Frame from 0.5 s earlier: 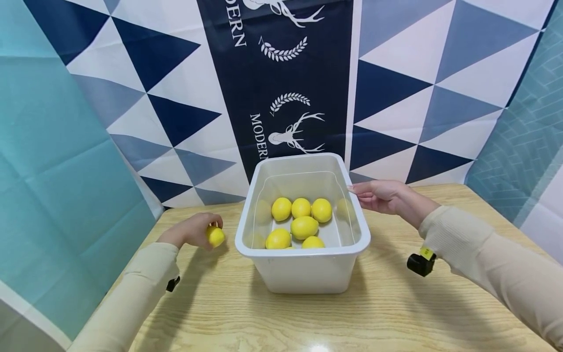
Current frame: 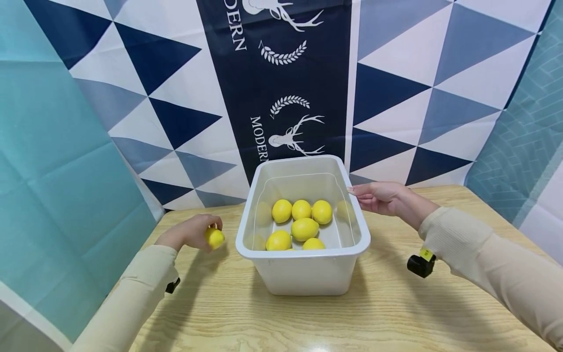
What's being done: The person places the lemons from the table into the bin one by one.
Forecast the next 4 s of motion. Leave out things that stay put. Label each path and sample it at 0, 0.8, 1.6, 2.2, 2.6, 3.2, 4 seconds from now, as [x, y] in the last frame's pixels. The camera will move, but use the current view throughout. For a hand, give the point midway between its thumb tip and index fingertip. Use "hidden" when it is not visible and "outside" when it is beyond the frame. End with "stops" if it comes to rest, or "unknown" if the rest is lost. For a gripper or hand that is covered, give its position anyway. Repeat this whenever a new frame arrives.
yellow lemon: [215, 238] [217, 234] [219, 227] [218, 221] [217, 217] [218, 211] [230, 206]
left hand: [224, 241] [226, 239] [229, 230] [227, 226] [225, 222] [226, 214] [240, 209]

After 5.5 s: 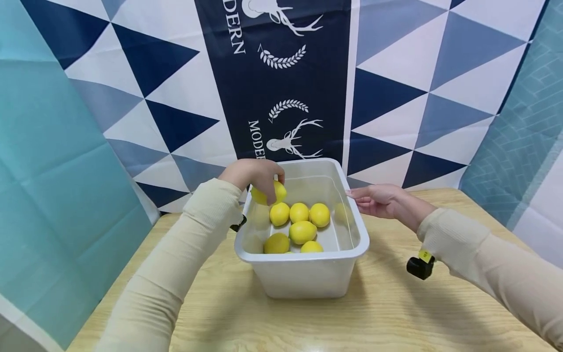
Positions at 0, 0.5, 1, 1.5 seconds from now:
yellow lemon: [269, 193] [276, 193] [279, 227] [279, 227]
left hand: [285, 197] [292, 195] [282, 185] [246, 184]

